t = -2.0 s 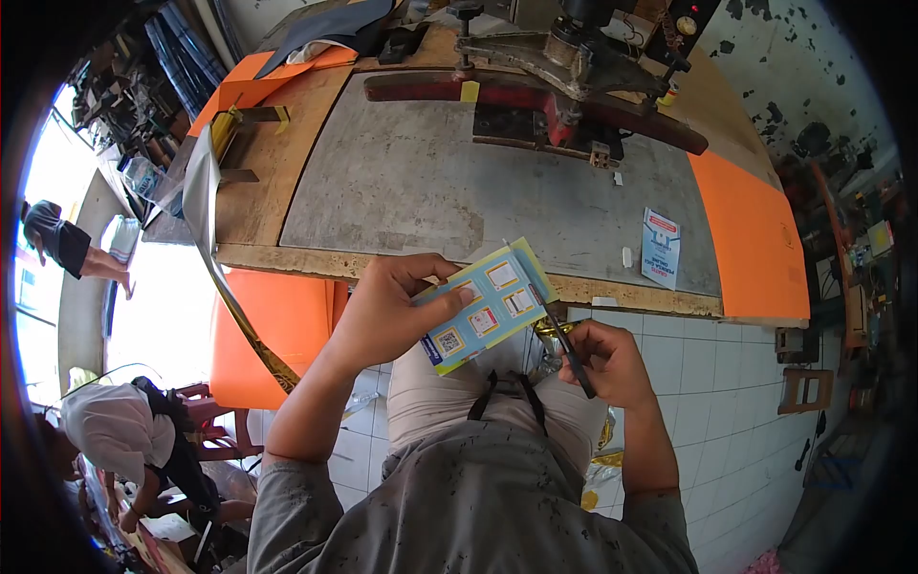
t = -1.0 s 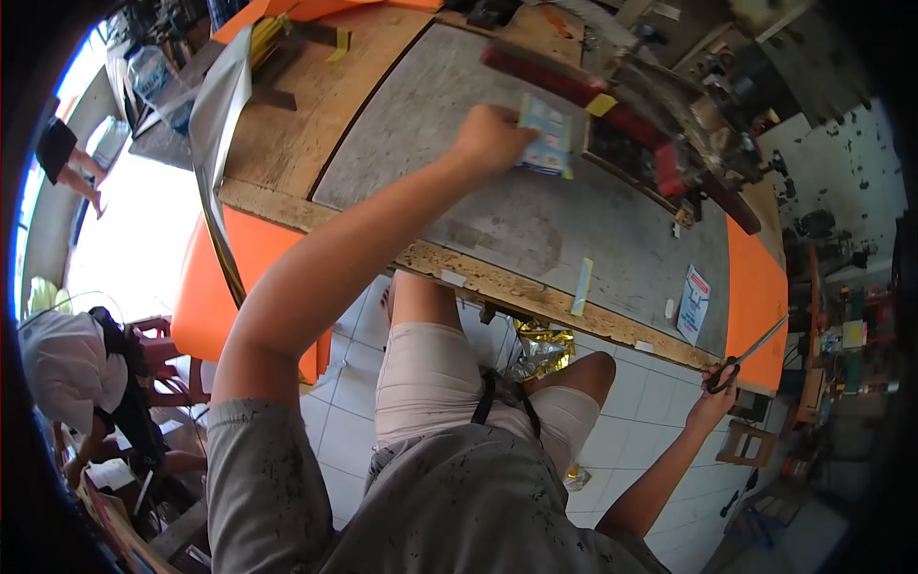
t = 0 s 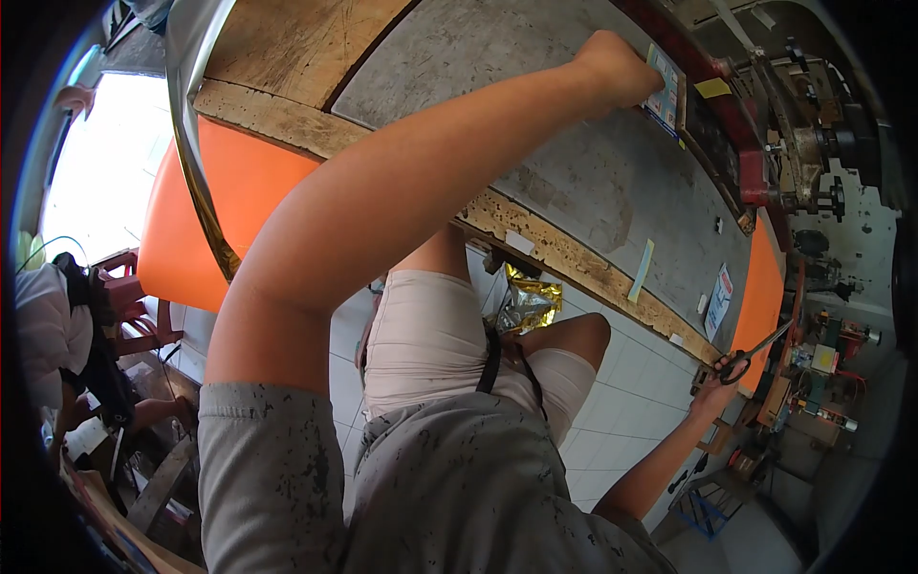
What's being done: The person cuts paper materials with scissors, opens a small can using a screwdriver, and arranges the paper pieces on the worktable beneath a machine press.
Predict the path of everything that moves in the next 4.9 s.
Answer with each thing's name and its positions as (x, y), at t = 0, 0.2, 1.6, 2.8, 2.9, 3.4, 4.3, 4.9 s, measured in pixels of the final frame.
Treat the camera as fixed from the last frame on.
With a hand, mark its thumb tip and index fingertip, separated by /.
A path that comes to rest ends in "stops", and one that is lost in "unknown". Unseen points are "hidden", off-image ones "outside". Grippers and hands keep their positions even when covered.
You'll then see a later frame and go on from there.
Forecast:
blue printed card: (664, 92) (662, 92) (655, 99) (653, 99) (649, 100) (649, 203) (536, 123) (573, 144)
black-handled scissors: (747, 356) (747, 358) (748, 358) (749, 358) (751, 356) (758, 339) stops
pink toothpaste card with blue back: (719, 301) (719, 301) (719, 301) (719, 301) (719, 301) (719, 301) (699, 323) (703, 324)
left hand: (660, 86)/(644, 81) (664, 89)/(647, 82) (658, 72)/(650, 82) (658, 76)/(648, 81) (652, 80)/(643, 83) (668, 157)/(704, 244) (570, 108)/(549, 78) (590, 126)/(605, 74)
right hand: (746, 364)/(735, 355) (746, 365)/(738, 354) (743, 368)/(734, 356) (745, 367)/(733, 356) (746, 363)/(733, 357) (754, 352)/(757, 357) (709, 369)/(716, 362) (747, 348)/(747, 338)

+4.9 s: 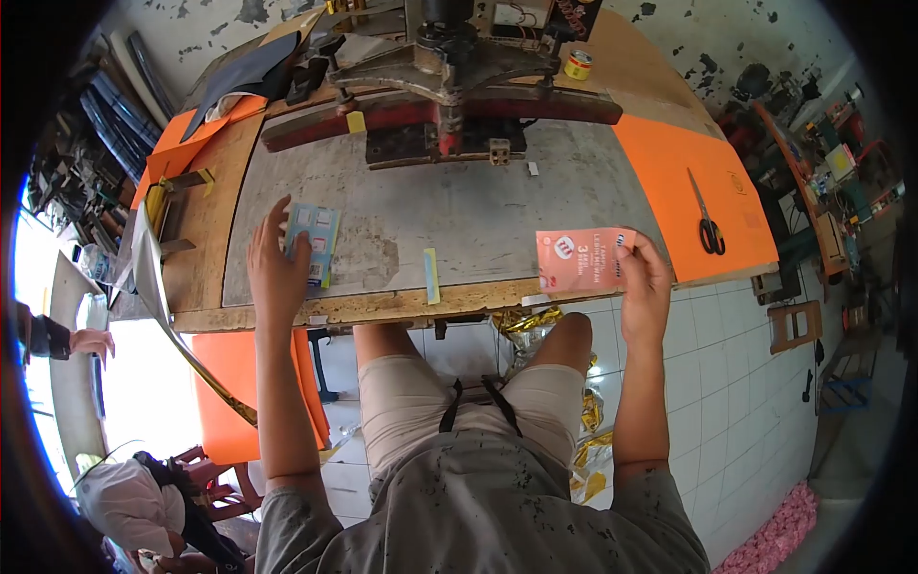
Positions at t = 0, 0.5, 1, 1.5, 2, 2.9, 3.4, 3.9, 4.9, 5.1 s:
black-handled scissors: (706, 218) (706, 218) (706, 218) (706, 218) (706, 218) (706, 218) (706, 218) (707, 220) (530, 362) (527, 362)
pink toothpaste card with blue back: (584, 260) (462, 265) (377, 244) (392, 160) (398, 145) (395, 146) (391, 150) (351, 245) (451, 348) (446, 345)
left hand: (300, 234)/(286, 202) (424, 270)/(426, 262) (342, 257)/(345, 256) (346, 166)/(350, 170) (347, 150)/(359, 154) (341, 148)/(356, 152) (343, 151)/(355, 156) (307, 246)/(320, 243) (430, 350)/(430, 344) (419, 346)/(421, 344)
right hand: (622, 247)/(617, 238) (492, 277)/(499, 260) (430, 294)/(439, 271) (522, 290)/(539, 257) (514, 296)/(532, 256) (645, 234)/(658, 216) (704, 236)/(715, 233) (709, 226)/(718, 235) (543, 432)/(541, 382) (537, 426)/(539, 382)

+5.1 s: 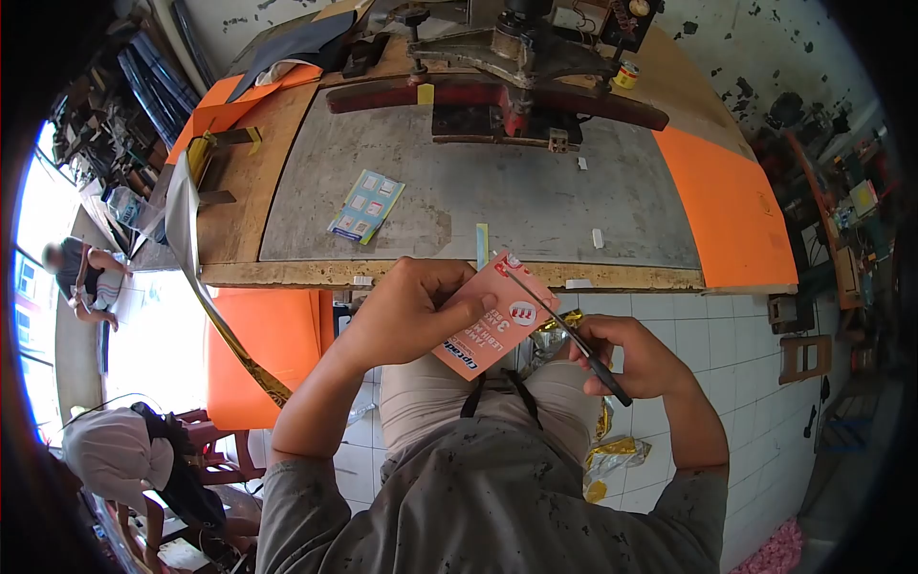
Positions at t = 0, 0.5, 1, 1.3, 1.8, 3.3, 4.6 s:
black-handled scissors: (574, 336) (570, 333) (567, 325) (553, 330) (679, 269) (724, 243) (724, 243)
pink toothpaste card with blue back: (492, 317) (489, 312) (484, 310) (478, 327) (466, 316) (429, 127) (434, 128)
left hand: (477, 306)/(476, 306) (481, 298)/(475, 301) (475, 293)/(472, 298) (473, 316)/(469, 315) (450, 312)/(449, 302) (408, 115)/(417, 120) (413, 113)/(420, 113)
right hand: (578, 400)/(580, 360) (574, 394)/(579, 358) (572, 364)/(578, 356) (558, 371)/(570, 362) (660, 299)/(666, 297) (665, 265)/(668, 246) (665, 266)/(668, 246)

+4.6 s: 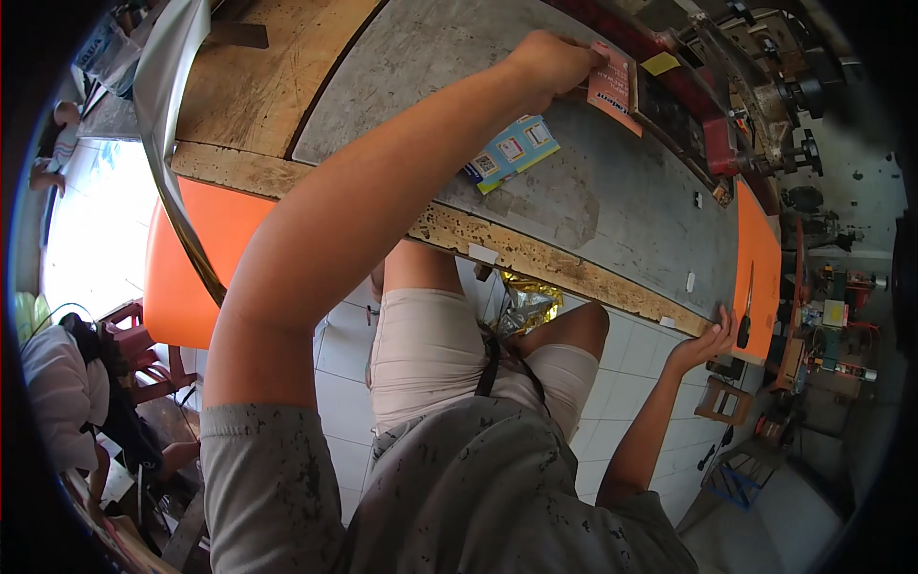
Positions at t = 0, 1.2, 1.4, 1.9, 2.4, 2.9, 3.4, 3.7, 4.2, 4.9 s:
pink toothpaste card with blue back: (614, 89) (520, 207) (478, 208) (469, 201) (466, 192) (464, 190) (481, 192) (482, 186) (603, 215) (603, 221)
small yellow can: (766, 149) (766, 149) (766, 149) (754, 153) (731, 260) stops
round metal can lid: hidden hidden hidden (753, 149) (744, 260) stops
screwdriver with yellow and black handle: hidden hidden hidden hidden hidden hidden (732, 117) (741, 142) (776, 327) (764, 330)
left hand: (607, 58)/(600, 58) (559, 166)/(543, 152) (492, 186)/(487, 173) (480, 173)/(470, 155) (484, 164)/(476, 146) (489, 161)/(477, 146) (509, 162)/(501, 145) (500, 166)/(497, 147) (636, 217)/(645, 182) (737, 282)/(751, 237)
right hand: (720, 327)/(724, 308) (767, 211)/(770, 205) (749, 154)/(760, 144) (746, 145)/(751, 139) (758, 252)/(758, 226) (719, 113)/(721, 90) (731, 122)/(734, 118) (747, 145)/(746, 143) (789, 328)/(776, 326) (767, 349)/(769, 338)

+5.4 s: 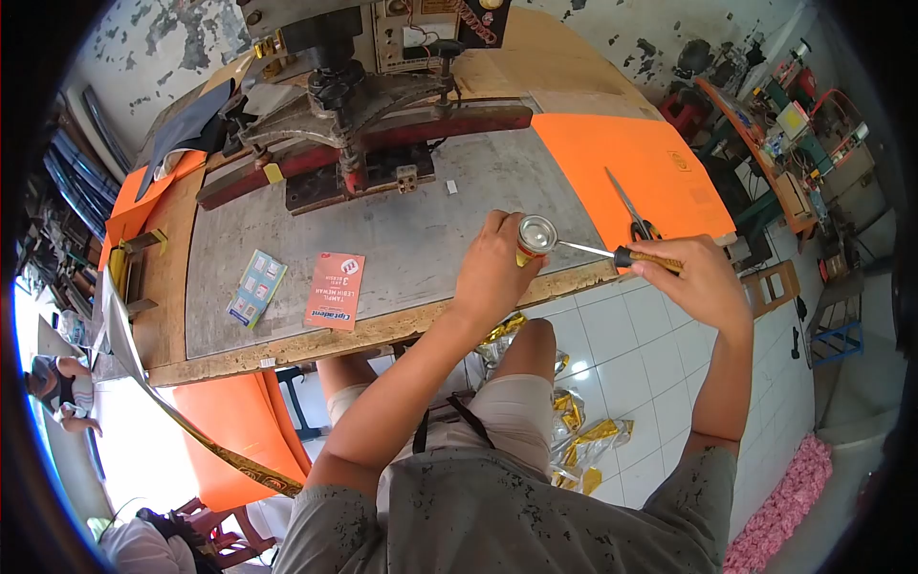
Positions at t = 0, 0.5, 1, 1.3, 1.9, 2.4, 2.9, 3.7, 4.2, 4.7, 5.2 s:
small yellow can: (532, 243) (532, 242) (531, 240) (535, 239) (533, 238) (533, 236) (533, 235) (537, 235) (549, 235) stops
round metal can lid: (536, 234) (535, 234) (536, 233) (537, 232) (536, 230) (536, 230) (536, 227) (540, 226) (545, 225) (498, 217) (477, 231)
screwdriver with yellow and black handle: (620, 255) (603, 240) (595, 276) (592, 285) (573, 281) (566, 289) (565, 297) (595, 243) (561, 242) stops
left hand: (540, 260)/(521, 219) (541, 262)/(521, 219) (539, 262)/(519, 221) (544, 258)/(515, 205) (538, 260)/(519, 216) (539, 261)/(514, 226) (539, 259)/(510, 222) (553, 243)/(528, 202) (543, 221)/(523, 204) (486, 208)/(480, 215) (452, 258)/(442, 244)
right hand: (639, 269)/(642, 252) (636, 260)/(628, 245) (613, 295)/(601, 284) (613, 306)/(613, 278) (607, 305)/(608, 276) (600, 308)/(587, 294) (593, 310)/(596, 288) (606, 262)/(613, 237) (534, 253)/(553, 213) (550, 257)/(561, 233) (552, 263)/(560, 239)

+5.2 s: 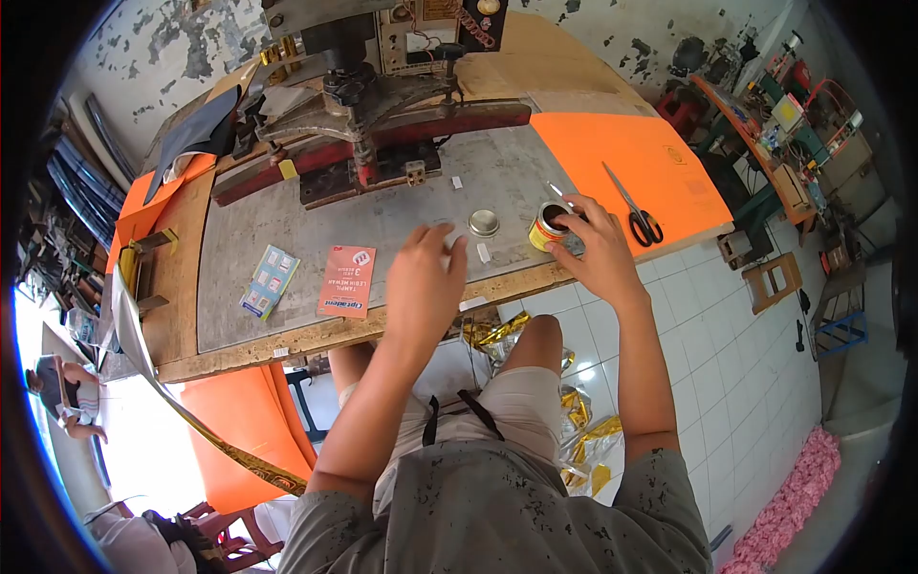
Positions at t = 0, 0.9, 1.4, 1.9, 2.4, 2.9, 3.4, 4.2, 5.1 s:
pink toothpaste card with blue back: (346, 281) (345, 288) (339, 282) (440, 300) (435, 313) (443, 310) (467, 309) (468, 315) (460, 305)
left hand: (460, 243)/(451, 231) (341, 298)/(319, 273) (340, 293)/(328, 269) (430, 302)/(436, 282) (426, 315)/(431, 293) (427, 308)/(436, 289) (441, 305)/(459, 284) (430, 310)/(451, 289) (420, 306)/(442, 281)
right hand: (555, 249)/(562, 226) (591, 180)/(581, 191) (602, 172)/(584, 175) (683, 135)/(608, 140) (566, 211)/(567, 221) (628, 164)/(580, 177) (668, 219)/(539, 216) (506, 359)/(484, 300) (480, 386)/(476, 323)

